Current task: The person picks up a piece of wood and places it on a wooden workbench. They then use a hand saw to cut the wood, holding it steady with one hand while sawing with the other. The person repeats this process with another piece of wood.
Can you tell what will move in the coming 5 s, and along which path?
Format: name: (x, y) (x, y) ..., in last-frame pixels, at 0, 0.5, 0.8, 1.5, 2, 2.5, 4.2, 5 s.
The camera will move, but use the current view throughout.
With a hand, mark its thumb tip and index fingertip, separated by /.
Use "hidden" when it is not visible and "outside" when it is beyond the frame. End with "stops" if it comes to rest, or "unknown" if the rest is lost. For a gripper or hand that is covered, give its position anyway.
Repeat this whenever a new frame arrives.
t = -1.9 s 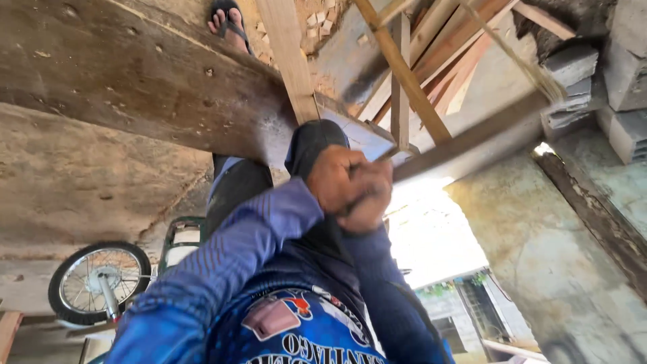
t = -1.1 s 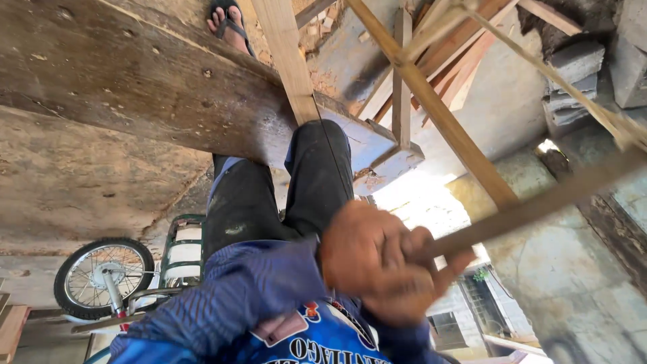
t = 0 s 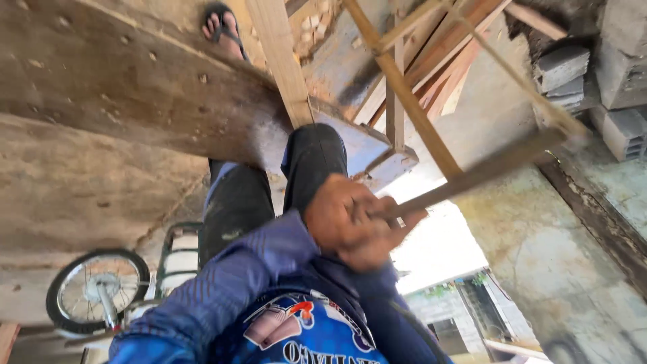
wooden frame bow saw: (402, 89) (393, 71) (400, 75) (390, 72) (387, 66) (383, 61) (416, 84) (411, 82)
left hand: (378, 223)/(368, 208) (368, 200)/(362, 186) (392, 246)/(382, 223) (369, 197)/(363, 181) (366, 190)/(361, 175) (356, 165)/(347, 127) (406, 266)/(379, 252) (397, 238)/(378, 222)
right hand: (417, 211)/(377, 203) (409, 186)/(368, 187) (434, 234)/(394, 229) (404, 186)/(372, 185) (399, 169)/(379, 168) (397, 155)/(365, 155) (426, 237)/(404, 249) (406, 224)/(393, 238)

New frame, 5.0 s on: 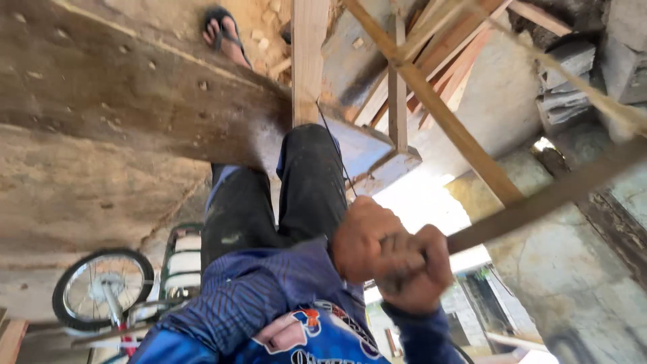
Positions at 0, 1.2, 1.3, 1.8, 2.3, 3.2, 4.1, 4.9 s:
wooden frame bow saw: (423, 89) (412, 80) (413, 71) (407, 70) (401, 73) (398, 66) (396, 76) (406, 66)
left hand: (410, 250)/(390, 232) (432, 264)/(414, 246) (418, 241)/(410, 222) (411, 223)/(401, 206) (415, 237)/(404, 216) (393, 199)/(387, 189) (406, 219)/(394, 199) (398, 214)/(388, 195)
right hand: (418, 234)/(405, 248) (477, 249)/(414, 250) (449, 215)/(399, 225) (439, 207)/(399, 219) (427, 187)/(401, 189) (404, 188)/(388, 183) (427, 184)/(385, 194) (443, 195)/(393, 210)

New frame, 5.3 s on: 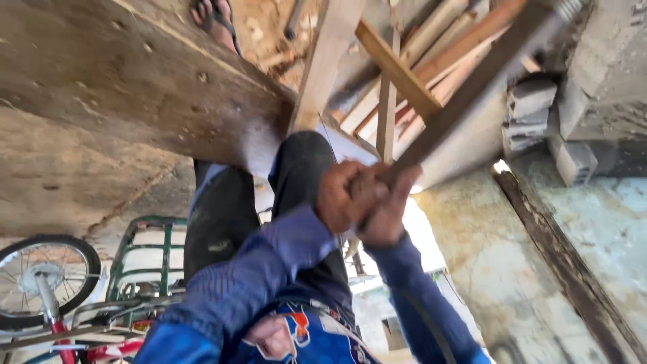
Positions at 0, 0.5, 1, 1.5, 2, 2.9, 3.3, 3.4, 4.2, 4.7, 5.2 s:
wooden frame bow saw: (402, 79) (403, 74) (415, 80) (420, 76) (408, 79) (439, 78) (420, 160) (421, 175) (292, 238) (241, 251) (361, 168)
pale wooden plank with shaped edge: (326, 59) (326, 59) (326, 59) (326, 59) (326, 59) (326, 59) (304, 27) (266, 25) outside outside hidden
left hand: (384, 185)/(373, 172) (388, 200)/(377, 182) (401, 216)/(394, 194) (396, 210)/(388, 186) (390, 208)/(381, 189) (326, 88)/(286, 53) (306, 71)/(304, 56) (287, 70)/(283, 54) outside outside outside
right hand: (421, 173)/(373, 186) (418, 173)/(373, 189) (436, 200)/(387, 213) (446, 208)/(388, 212) (427, 188)/(378, 198) (439, 218)/(407, 221) (361, 316)/(352, 317) (342, 325)/(336, 325) outside outside/(198, 357) (309, 313)/(285, 312)

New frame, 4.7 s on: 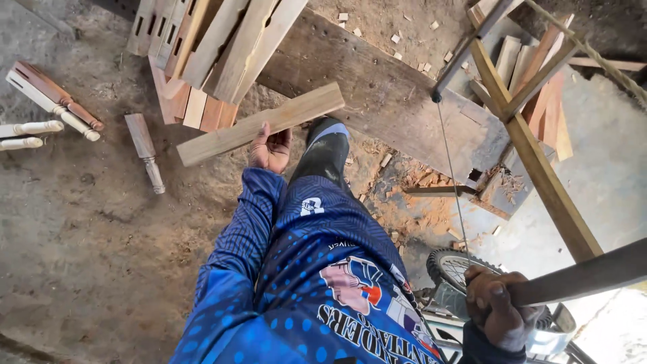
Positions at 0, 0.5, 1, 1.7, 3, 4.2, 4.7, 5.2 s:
wooden frame bow saw: (518, 126) (556, 148) (540, 205) (515, 238) (488, 266) (526, 192) (560, 148) (596, 102)
pale wooden plank with shaped edge: (263, 124) (261, 53) (249, 27) (243, 31) stops
orange-tan plank with mortise slots: (192, 38) (192, 38) (192, 38) (166, 24) outside (474, 10) (458, 49) (446, 44)
left hand: (263, 124)/(269, 119) (259, 82)/(267, 83) (256, 86)/(264, 96) (199, 123)/(195, 120) outside (338, 70)/(332, 80) (345, 96)/(331, 95) (335, 97)/(322, 89)
right hand: (501, 283)/(491, 298) (584, 309)/(553, 321) (551, 301)/(522, 299) (552, 352)/(539, 351) outside outside/(524, 362) unknown

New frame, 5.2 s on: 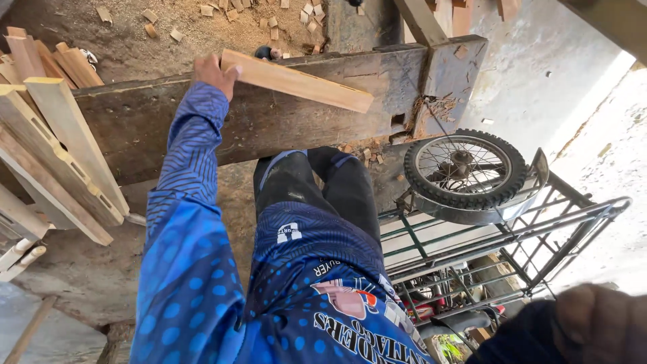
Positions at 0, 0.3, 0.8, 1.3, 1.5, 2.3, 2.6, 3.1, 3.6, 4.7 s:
wooden frame bow saw: (602, 30) (557, 44) (513, 49) (439, 22) (442, 18) (423, 12) (424, 4) (396, 13) (387, 16) (395, 25)
orange-tan plank with mortise slots: (297, 83) (297, 75) (308, 83) (328, 99) (334, 98) (338, 95) (351, 92) stops
left hand: (238, 71)/(217, 66) (240, 54)/(222, 47) (280, 75)/(250, 36) (289, 81)/(292, 70) (289, 79)/(293, 70) (299, 103)/(295, 76) (325, 111)/(304, 77) (321, 88)/(302, 80) (325, 90)/(307, 85) (325, 92)/(308, 85)
right hand: outside/(634, 331) (564, 298)/(554, 260) (467, 206)/(470, 192) (417, 158)/(428, 148) (423, 158)/(434, 145) (402, 137)/(417, 128) (402, 137)/(419, 128) (390, 145)/(406, 139) (427, 129)/(413, 157) (422, 145)/(421, 169)

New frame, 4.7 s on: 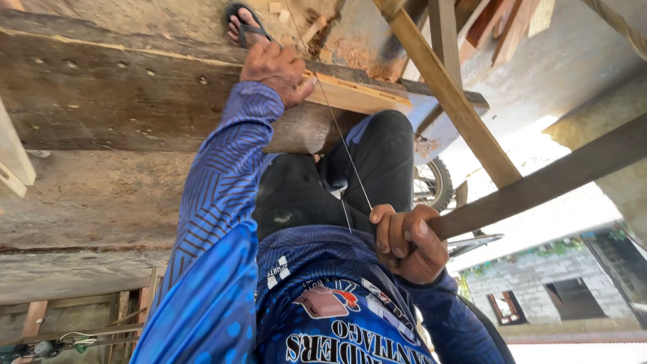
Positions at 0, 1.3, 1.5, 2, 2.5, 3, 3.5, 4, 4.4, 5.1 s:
wooden frame bow saw: (435, 76) (429, 73) (422, 57) (414, 40) (416, 42) (426, 52) (420, 36) (419, 26) (422, 17) (433, 38)
orange-tan plank with mortise slots: (339, 93) (343, 93) (341, 94) (324, 87) (318, 85) (330, 87) stops
left hand: (313, 85)/(294, 69) (314, 81)/(292, 62) (314, 84)/(295, 67) (310, 70)/(289, 51) (275, 12)/(262, 24) (272, 21)/(265, 32) (273, 23)/(268, 34) (279, 18)/(274, 20) (278, 13)/(272, 20) (283, 13)/(275, 24)
right hand: (425, 223)/(415, 242) (422, 233)/(413, 247) (384, 157)/(379, 175) (379, 113)/(371, 133) (376, 124)/(370, 139) (405, 211)/(409, 226) (390, 180)/(396, 193) (383, 161)/(385, 172) (380, 125)/(384, 140) (438, 251)/(445, 273)

